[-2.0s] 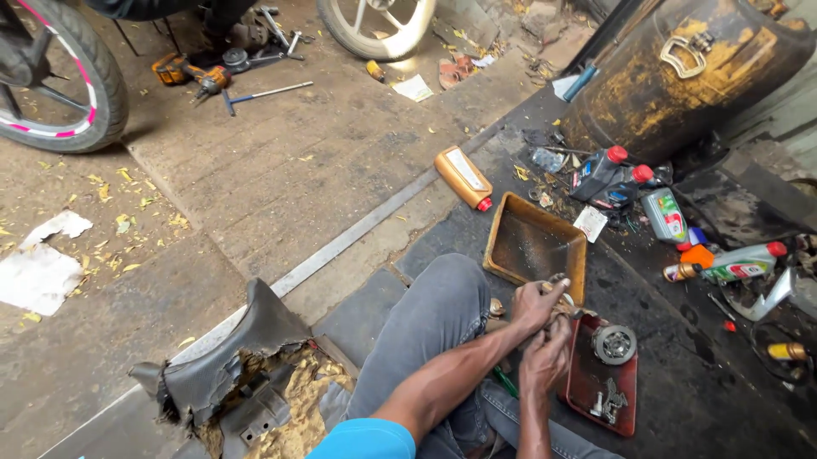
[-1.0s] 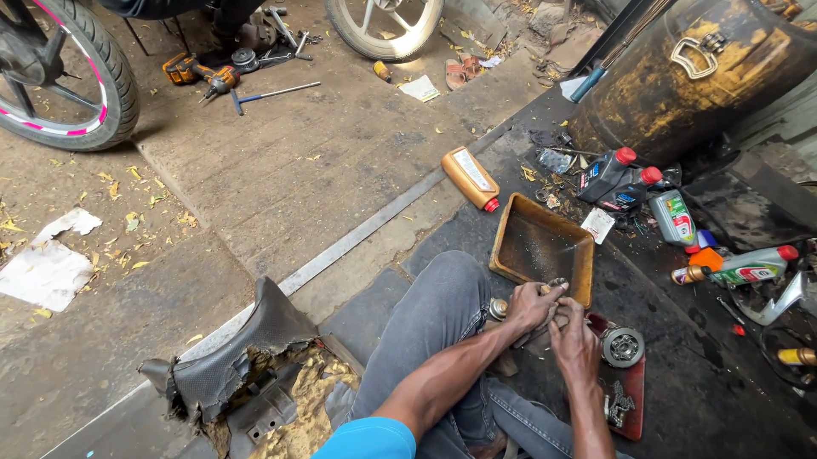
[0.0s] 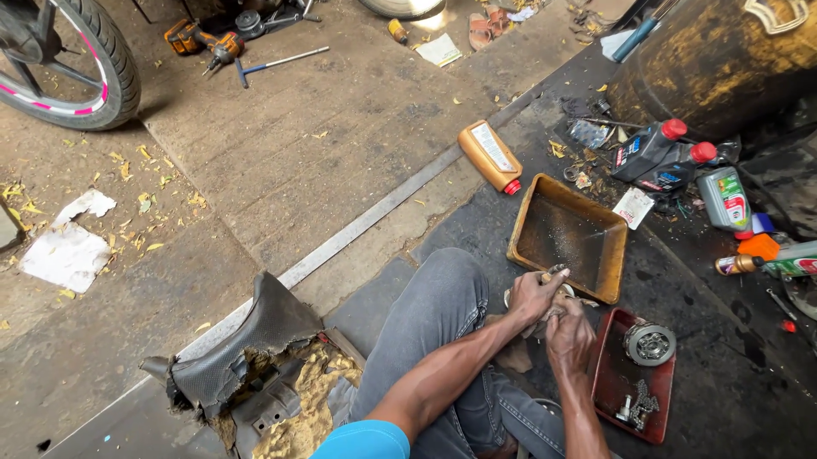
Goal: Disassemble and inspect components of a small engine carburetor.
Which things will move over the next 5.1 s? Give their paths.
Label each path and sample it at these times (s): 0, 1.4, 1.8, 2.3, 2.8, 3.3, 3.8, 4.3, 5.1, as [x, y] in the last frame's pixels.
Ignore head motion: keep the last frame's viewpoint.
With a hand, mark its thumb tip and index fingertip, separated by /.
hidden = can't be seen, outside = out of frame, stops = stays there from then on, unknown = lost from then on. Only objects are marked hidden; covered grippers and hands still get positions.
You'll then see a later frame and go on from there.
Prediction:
brownish metal carburetor body: [557, 288] [551, 295] [554, 295] [552, 296] [543, 293] [550, 294] [544, 295] [547, 297] [541, 293]
left hand: [566, 272]/[552, 291] [560, 278]/[551, 297] [559, 277]/[551, 293] [557, 276]/[550, 295] [544, 272]/[541, 290] [543, 271]/[540, 289] [538, 273]/[533, 283] [542, 277]/[535, 283] [531, 269]/[533, 286]
right hand: [557, 312]/[564, 300] [553, 314]/[567, 295] [555, 313]/[572, 295] [551, 311]/[555, 294] [548, 308]/[560, 286] [544, 314]/[559, 304] [544, 312]/[565, 305] [541, 314]/[553, 312] [529, 322]/[556, 304]

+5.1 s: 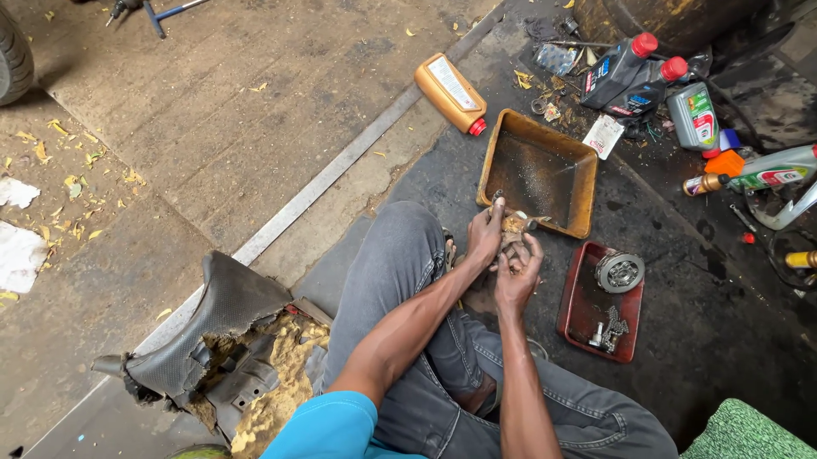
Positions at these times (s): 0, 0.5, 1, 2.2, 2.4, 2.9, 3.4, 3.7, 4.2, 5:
brownish metal carburetor body: [513, 224] [516, 225] [515, 222] [511, 219] [512, 222] [514, 224] [508, 238] [495, 232] [490, 228] [484, 236]
dirty brown rag: [492, 280] [491, 280] [489, 279] [484, 274] [486, 275] [484, 277] [525, 281] [571, 287] [520, 312] [546, 302]
left hand: [501, 201]/[505, 217] [506, 204]/[504, 219] [504, 201]/[506, 214] [517, 214]/[506, 211] [515, 214]/[504, 211] [514, 210]/[506, 214] [507, 222]/[505, 225] [493, 212]/[496, 220] [488, 209]/[492, 216] [479, 214]/[482, 221]
right hand: [503, 255]/[528, 234] [505, 256]/[526, 234] [503, 253]/[534, 237] [507, 256]/[527, 226] [503, 252]/[529, 225] [504, 253]/[529, 229] [532, 276]/[543, 268] [592, 302]/[600, 293] [510, 350]/[509, 348] [531, 290]/[531, 291]

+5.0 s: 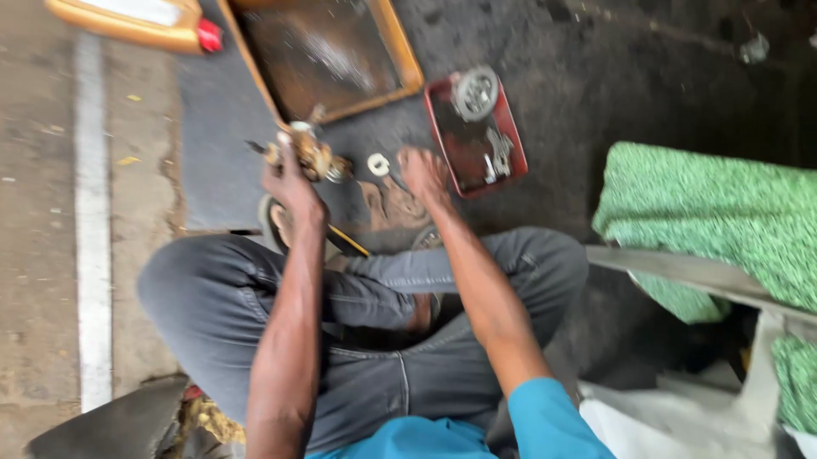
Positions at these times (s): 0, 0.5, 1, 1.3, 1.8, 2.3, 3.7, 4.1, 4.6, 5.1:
small thin brass jet tube: hidden [360, 178] [360, 178] [360, 178] [346, 168] [324, 151] [316, 152] [315, 153] [332, 147] [389, 156]
right hand: [401, 158]/[402, 158] [374, 201]/[371, 181] [381, 180]/[385, 180] [368, 174]/[366, 162] [378, 159]/[376, 153] [334, 157]/[334, 146] [321, 158]/[324, 149] [326, 161]/[323, 150] [340, 153]/[340, 140] [401, 168]/[401, 161]

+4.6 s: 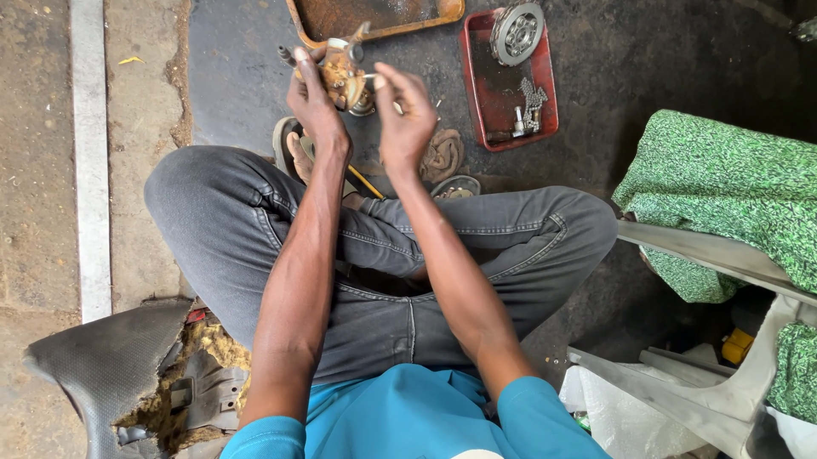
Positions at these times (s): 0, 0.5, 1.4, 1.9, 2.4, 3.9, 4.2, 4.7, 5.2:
brownish metal carburetor body: [340, 75] [336, 79] [350, 87] [364, 106] [355, 109] [370, 82] stops
small thin brass jet tube: [370, 77] [436, 93] [479, 146] [517, 193] [469, 140] [447, 118] [446, 116] [448, 114] [440, 114]
left hand: [300, 58]/[327, 54] [300, 52]/[327, 62] [320, 57]/[335, 75] [354, 65]/[349, 84] [354, 94]/[335, 99] [437, 120]/[442, 107] [436, 116]/[440, 104] [420, 113]/[425, 106] [438, 122]/[440, 106]
right hand: [376, 86]/[378, 70] [445, 109]/[447, 101] outside [537, 202]/[526, 190] [485, 151]/[480, 135] [451, 127]/[458, 114] [451, 125]/[457, 113] [458, 124]/[458, 112] [446, 121]/[452, 109]

